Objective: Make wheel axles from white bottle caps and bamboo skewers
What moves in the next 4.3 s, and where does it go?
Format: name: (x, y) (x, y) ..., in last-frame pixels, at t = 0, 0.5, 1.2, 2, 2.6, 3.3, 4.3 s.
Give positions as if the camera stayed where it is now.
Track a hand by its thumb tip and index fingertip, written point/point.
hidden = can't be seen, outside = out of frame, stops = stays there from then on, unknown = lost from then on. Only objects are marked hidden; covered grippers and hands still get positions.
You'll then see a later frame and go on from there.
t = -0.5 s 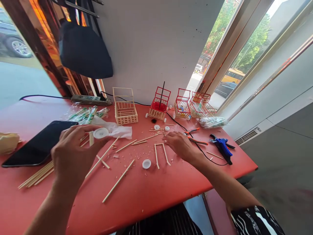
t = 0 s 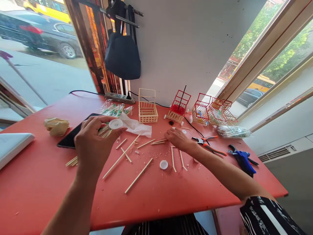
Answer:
white bottle cap: (116, 124) (124, 126) (120, 125) (120, 125) (114, 123) (108, 121) (105, 120)
cut bamboo skewer: (139, 176) (139, 176) (139, 176) (139, 176) (139, 176) (139, 176) (138, 148)
cut bamboo skewer: (160, 140) (164, 116) (147, 108) (148, 110) (145, 111) (148, 113) (148, 113)
left hand: (126, 124)/(116, 119) (130, 125)/(124, 124) (129, 124)/(121, 121) (128, 124)/(121, 122) (122, 122)/(115, 119) (116, 120)/(108, 117) (114, 120)/(105, 116)
right hand: (169, 137)/(167, 139) (172, 117)/(170, 119) (154, 105)/(155, 107) (160, 98)/(158, 99) (149, 111)/(148, 111) (142, 135)/(145, 139) (138, 151)/(140, 154)

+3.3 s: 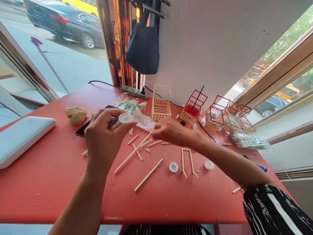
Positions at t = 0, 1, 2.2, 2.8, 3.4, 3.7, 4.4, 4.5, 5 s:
white bottle cap: (126, 117) (123, 116) (131, 119) (130, 119) (130, 119) (134, 122) (180, 154) (184, 157) (188, 159)
cut bamboo skewer: (149, 175) (151, 148) hidden (160, 108) (159, 108) (163, 100) (214, 153) (218, 156) (213, 159)
left hand: (134, 118)/(126, 114) (131, 117)/(123, 112) (136, 119)/(130, 116) (136, 120)/(129, 117) (133, 120)/(131, 117) (140, 122)/(136, 119) (185, 158)/(182, 150) (190, 162)/(186, 153) (193, 162)/(190, 154)
right hand: (155, 134)/(158, 139) (151, 151)/(153, 155) unknown

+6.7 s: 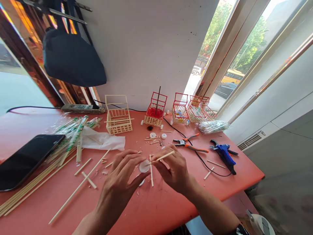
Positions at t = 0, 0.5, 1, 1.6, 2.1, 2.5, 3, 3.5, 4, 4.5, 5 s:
white bottle cap: (145, 166) (153, 159) (153, 161) (152, 163) (152, 163) (151, 164) (150, 164) (149, 164) (148, 162) stops
cut bamboo skewer: (162, 157) (173, 151) (170, 153) (170, 155) (171, 154) (171, 156) (170, 155) (171, 159) (164, 153) stops
left hand: (146, 169)/(146, 160) (155, 162)/(154, 152) (155, 163)/(154, 156) (154, 166)/(153, 158) (155, 167)/(152, 157) (153, 167)/(150, 160) (153, 167)/(152, 157) (153, 168)/(151, 159) (153, 168)/(150, 150) (151, 164)/(149, 155) (152, 165)/(148, 150)
right hand: (154, 161)/(152, 165) (162, 155)/(160, 157) (160, 157)/(159, 160) (160, 158)/(158, 161) (160, 158)/(159, 160) (159, 159)/(158, 162) (160, 157)/(159, 159) (160, 161)/(159, 161) (159, 153)/(157, 158) stops

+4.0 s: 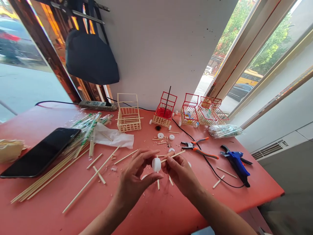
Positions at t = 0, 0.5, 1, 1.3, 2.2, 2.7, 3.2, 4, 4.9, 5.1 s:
cut bamboo skewer: (173, 157) (172, 157) (172, 156) (179, 159) (181, 170) (181, 172) (181, 172) (181, 169) (179, 171) (178, 170)
left hand: (162, 172)/(159, 153) (159, 167)/(158, 157) (161, 168)/(157, 152) (160, 169)/(154, 148) (159, 166)/(159, 158) (159, 167)/(160, 160) (159, 169)/(160, 162) (159, 170)/(163, 163) stops
right hand: (168, 156)/(165, 161) (168, 157)/(166, 161) (168, 156)/(167, 161) (169, 158)/(168, 161) (169, 167)/(166, 169) (170, 168)/(166, 172) (170, 170)/(168, 174) (170, 170)/(168, 173) (169, 170)/(167, 173) (169, 171)/(166, 170)

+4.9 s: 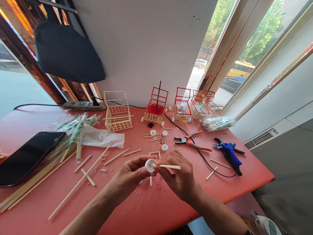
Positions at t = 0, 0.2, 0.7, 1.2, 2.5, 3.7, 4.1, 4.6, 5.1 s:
cut bamboo skewer: (167, 166) (166, 166) (168, 167) (168, 168) (169, 164) (169, 172) (169, 172) (169, 171) (169, 170)
left hand: (150, 168)/(154, 157) (150, 167)/(154, 157) (149, 167)/(153, 160) (151, 168)/(154, 161) (144, 164)/(152, 159) (144, 166)/(151, 160) (143, 166)/(154, 164) (144, 165)/(152, 160) (144, 165)/(152, 159)
right hand: (157, 165)/(155, 170) (157, 166)/(153, 166) (158, 166)/(155, 170) (157, 166)/(156, 171) (158, 164)/(155, 168) (159, 169)/(155, 174) (159, 171)/(155, 177) (159, 171)/(156, 175) (159, 168)/(157, 173)

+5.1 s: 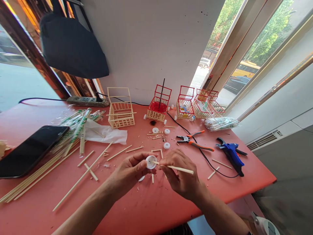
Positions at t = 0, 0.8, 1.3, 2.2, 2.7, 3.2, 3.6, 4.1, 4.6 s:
white bottle cap: (151, 162) (152, 164) (152, 164) (154, 164) (154, 164) (155, 165) (156, 163) (155, 164) (156, 167)
cut bamboo skewer: (173, 168) (173, 171) (173, 169) (174, 163) (168, 162) (166, 163) (169, 159) (167, 159) (166, 160)
left hand: (148, 162)/(155, 157) (150, 165)/(155, 159) (149, 164)/(155, 159) (156, 174)/(158, 152) (157, 169)/(157, 160) (159, 170)/(159, 162) (160, 172)/(157, 154) (157, 169)/(158, 159) (158, 171)/(161, 164)
right hand: (163, 166)/(160, 170) (161, 169)/(160, 173) (162, 168)/(160, 172) (164, 163)/(162, 169) (159, 163)/(160, 169) (158, 164)/(158, 169) (161, 160)/(161, 166) (159, 160)/(159, 167) (159, 164)/(159, 169)

